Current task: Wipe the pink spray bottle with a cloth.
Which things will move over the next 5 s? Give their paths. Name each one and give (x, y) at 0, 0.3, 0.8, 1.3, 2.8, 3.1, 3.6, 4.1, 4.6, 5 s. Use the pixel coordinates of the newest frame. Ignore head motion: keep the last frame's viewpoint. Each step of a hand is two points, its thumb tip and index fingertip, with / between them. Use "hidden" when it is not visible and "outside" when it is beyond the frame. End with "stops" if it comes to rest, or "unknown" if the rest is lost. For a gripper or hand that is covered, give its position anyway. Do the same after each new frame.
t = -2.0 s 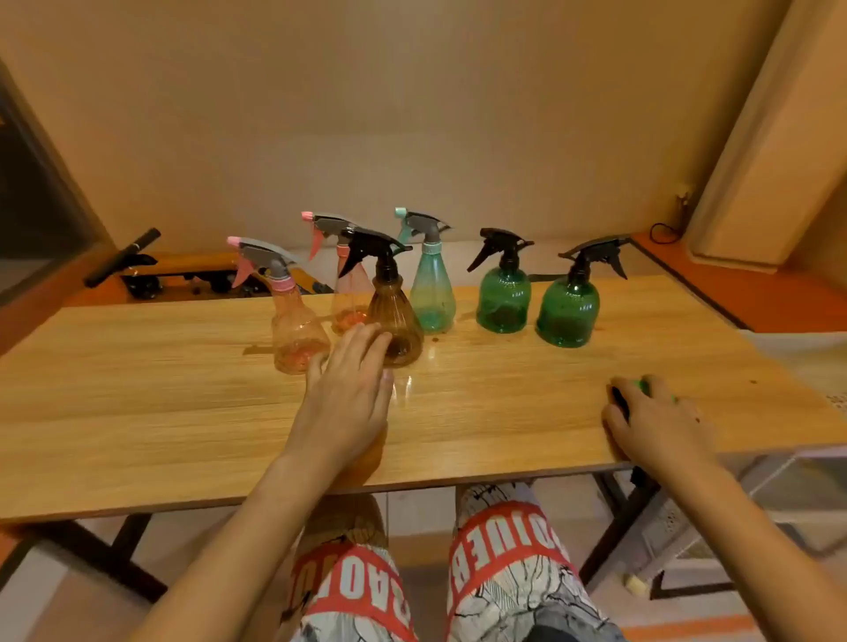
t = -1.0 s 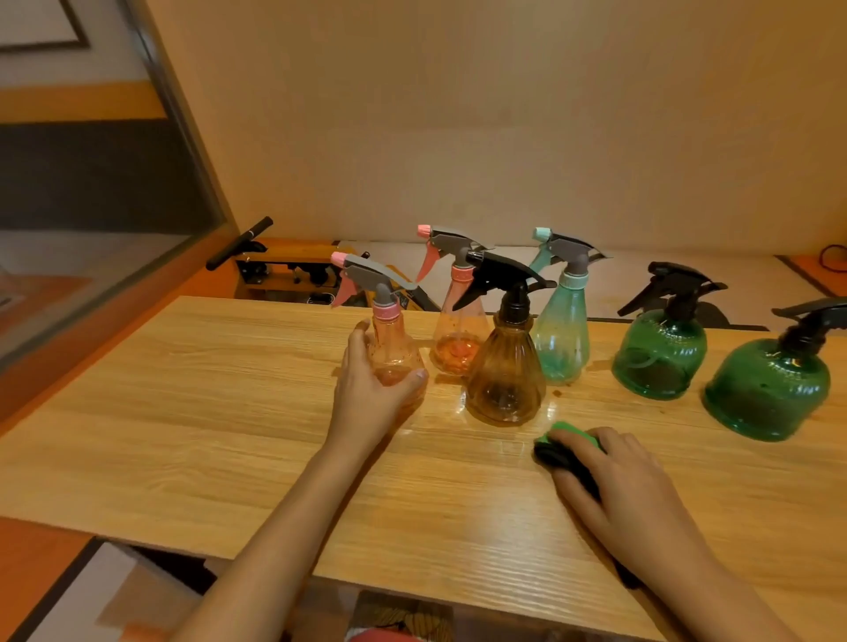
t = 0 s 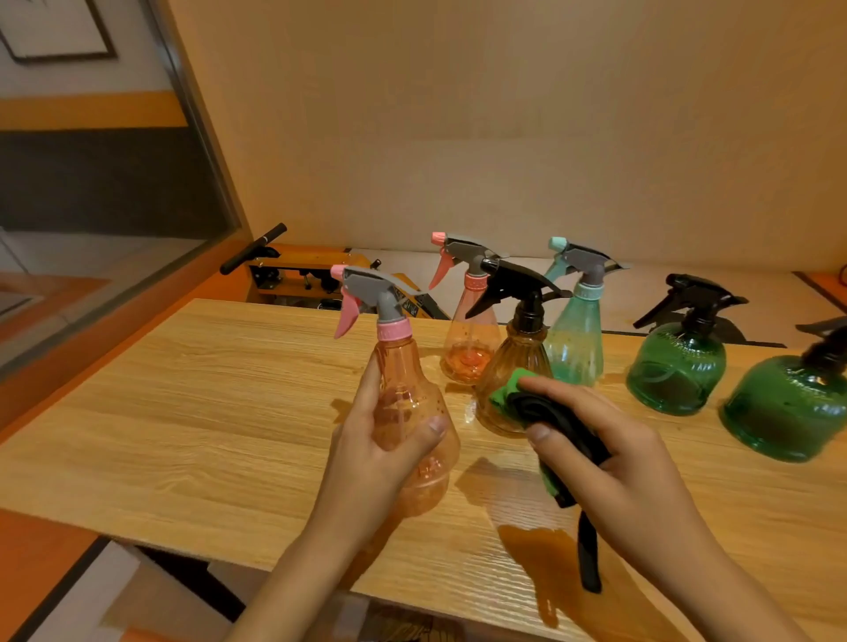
pink spray bottle: (406, 396) (466, 435) (610, 440) (685, 426) (547, 445) (526, 445) (538, 443) stops
green and black cloth: (549, 421) (559, 407) (652, 421) (785, 397) (617, 382) (591, 376) (605, 366) (610, 375) (610, 357) (610, 387)
left hand: (449, 420)/(390, 338) (497, 466)/(433, 354) (624, 490)/(548, 371) (690, 513)/(624, 365) (536, 519)/(537, 419) (520, 514)/(518, 419) (534, 511)/(533, 416) (545, 515)/(535, 422) (546, 514)/(535, 426) (544, 512)/(528, 426)
right hand: (534, 434)/(520, 381) (549, 422)/(542, 344) (621, 420)/(636, 359) (770, 410)/(797, 331) (623, 384)/(612, 344) (589, 381)/(579, 347) (594, 371)/(585, 332) (597, 381)/(588, 342) (594, 356)/(587, 321) (589, 386)/(585, 350)

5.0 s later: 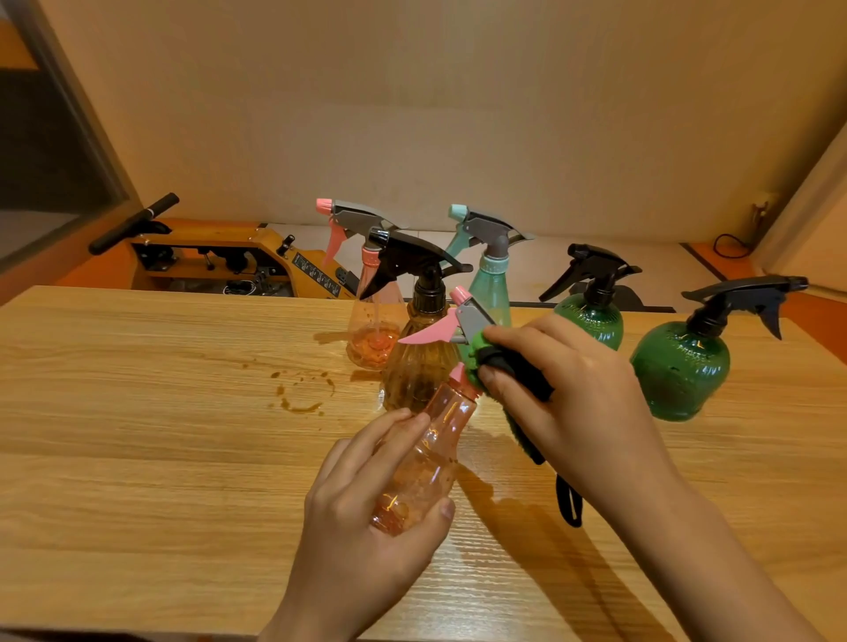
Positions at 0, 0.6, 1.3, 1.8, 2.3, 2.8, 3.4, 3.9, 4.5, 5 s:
pink spray bottle: (434, 442) (432, 439) (434, 440) (446, 449) (448, 450) (449, 449) (445, 451) (441, 450) (459, 456) (455, 458)
green and black cloth: (510, 368) (534, 383) (512, 396) (479, 348) (486, 341) (497, 338) (520, 333) (565, 360) (574, 399) (568, 375)
left hand: (445, 509)/(426, 417) (442, 504)/(425, 414) (442, 506)/(428, 417) (451, 512)/(439, 423) (455, 512)/(443, 423) (453, 513)/(441, 424) (449, 520)/(438, 425) (446, 514)/(429, 420) (463, 526)/(454, 410) (478, 462)/(456, 391)
right hand: (487, 370)/(484, 329) (513, 385)/(508, 345) (489, 401)/(480, 359) (457, 349)/(456, 309) (466, 340)/(463, 302) (476, 338)/(474, 297) (496, 335)/(485, 292) (532, 339)/(515, 302) (550, 337)/(543, 306) (523, 345)/(508, 300)

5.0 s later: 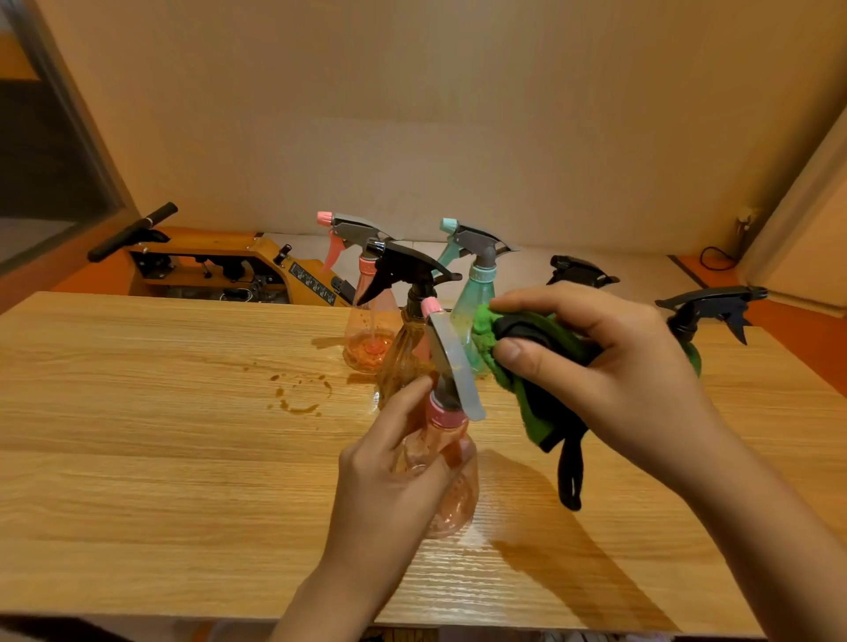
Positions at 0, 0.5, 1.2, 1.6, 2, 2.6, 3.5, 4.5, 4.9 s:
pink spray bottle: (445, 450) (456, 447) (461, 448) (464, 450) (463, 440) (456, 430) (440, 424) (434, 442) (436, 439)
green and black cloth: (543, 371) (528, 366) (537, 358) (530, 348) (535, 359) (527, 374) (510, 365) (499, 351) (518, 361)
left hand: (466, 455)/(445, 388) (446, 439)/(446, 358) (446, 452)/(454, 359) (449, 446)/(457, 359) (464, 424)/(461, 349) (458, 422)/(450, 345) (450, 428)/(445, 358) (453, 449)/(419, 359) (451, 448)/(416, 360)
right hand: (504, 344)/(491, 305) (490, 346)/(462, 322) (493, 342)/(465, 315) (486, 331)/(461, 304) (492, 344)/(469, 316) (487, 357)/(468, 326) (477, 323)/(467, 291) (475, 333)/(477, 299) (498, 345)/(502, 309)

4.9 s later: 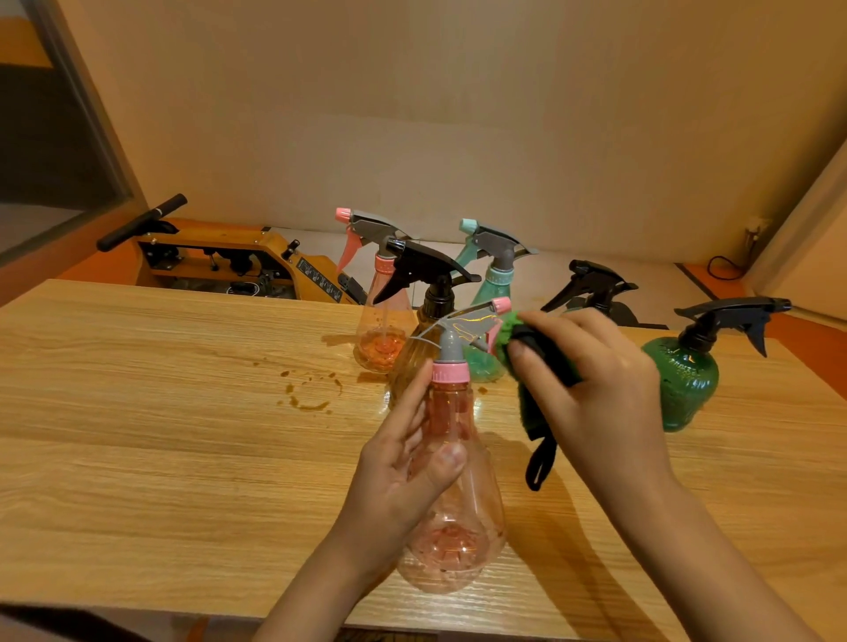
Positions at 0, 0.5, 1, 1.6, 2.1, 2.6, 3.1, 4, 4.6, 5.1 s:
green and black cloth: (539, 367) (505, 376) (514, 353) (527, 380) (533, 381) (549, 391) (569, 387) (556, 381) (552, 406) (500, 436)
left hand: (468, 453)/(434, 362) (471, 449)/(440, 371) (474, 461)/(444, 374) (470, 449)/(436, 368) (457, 443)/(431, 357) (453, 447)/(441, 364) (480, 459)/(441, 367) (469, 446)/(444, 361) (471, 498)/(452, 375) (475, 481)/(443, 377)
right hand: (519, 349)/(523, 313) (481, 362)/(481, 328) (489, 336)/(490, 303) (504, 367)/(508, 333) (512, 361)/(513, 334) (540, 343)/(540, 314) (557, 338)/(561, 307) (524, 362)/(519, 330) (532, 379)/(533, 352) (472, 420)/(469, 390)

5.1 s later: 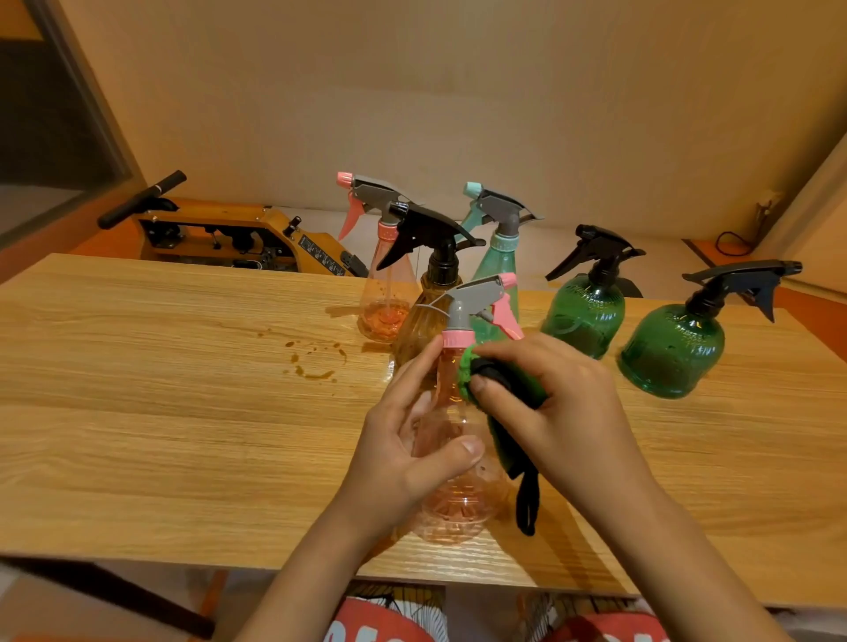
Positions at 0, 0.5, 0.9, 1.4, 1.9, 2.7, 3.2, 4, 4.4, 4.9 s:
pink spray bottle: (454, 413) (456, 414) (451, 408) (459, 398) (471, 381) (479, 398) (474, 389) (490, 389) (499, 395) (486, 397)
green and black cloth: (504, 397) (509, 385) (508, 398) (525, 392) (535, 382) (544, 392) (541, 394) (551, 396) (556, 400) (558, 402)
left hand: (479, 440)/(448, 341) (481, 439)/(448, 340) (451, 427)/(431, 335) (462, 424)/(434, 325) (462, 420)/(445, 300) (501, 443)/(464, 320) (483, 422)/(455, 306) (540, 450)/(485, 294) (507, 488)/(484, 312) (501, 481)/(467, 320)
right hand: (476, 382)/(473, 353) (484, 365)/(480, 338) (477, 373)/(471, 346) (492, 353)/(487, 326) (503, 340)/(503, 307) (510, 349)/(506, 319) (505, 359)/(501, 327) (523, 350)/(529, 322) (525, 353)/(523, 327) (531, 360)/(521, 330)

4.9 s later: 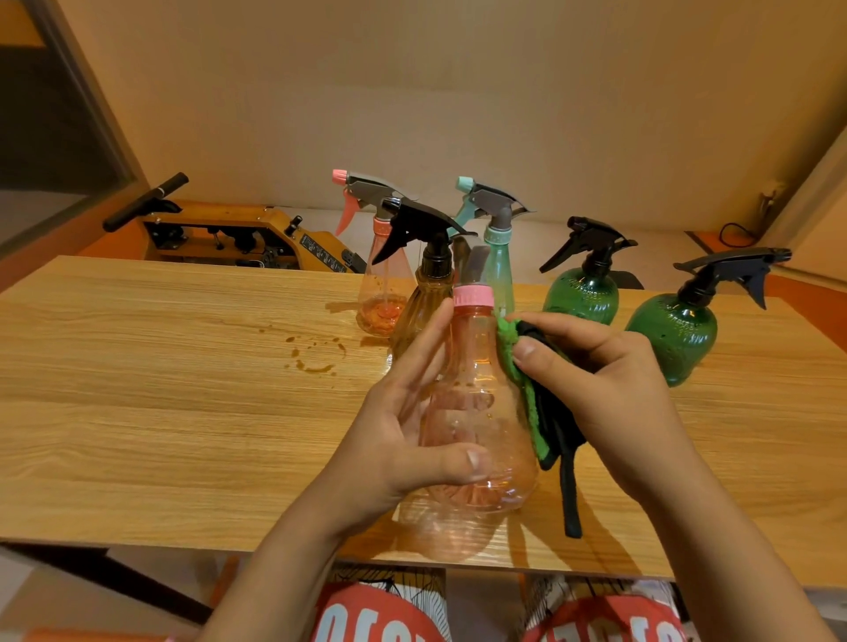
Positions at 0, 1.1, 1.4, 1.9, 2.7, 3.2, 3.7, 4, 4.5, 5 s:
pink spray bottle: (476, 384) (492, 374) (493, 377) (480, 371) (485, 363) (505, 380) (489, 374) stops
green and black cloth: (547, 388) (556, 381) (557, 378) (560, 412) (563, 389) (587, 398) (577, 418) (567, 413) (553, 399) (554, 389)
left hand: (491, 463)/(458, 310) (508, 450)/(480, 304) (504, 445)/(487, 306) (498, 439)/(477, 292) (499, 444)/(464, 294) (514, 467)/(491, 309) (508, 459)/(488, 301) (510, 458)/(491, 308) (512, 444)/(485, 300) (508, 436)/(475, 302)
right hand: (520, 348)/(510, 319) (526, 345)/(525, 313) (526, 343)/(526, 308) (519, 375)/(508, 344) (523, 346)/(523, 319) (560, 369)/(545, 327) (540, 384)/(529, 337) (531, 379)/(525, 333) (522, 363)/(517, 323) (524, 354)/(522, 318)

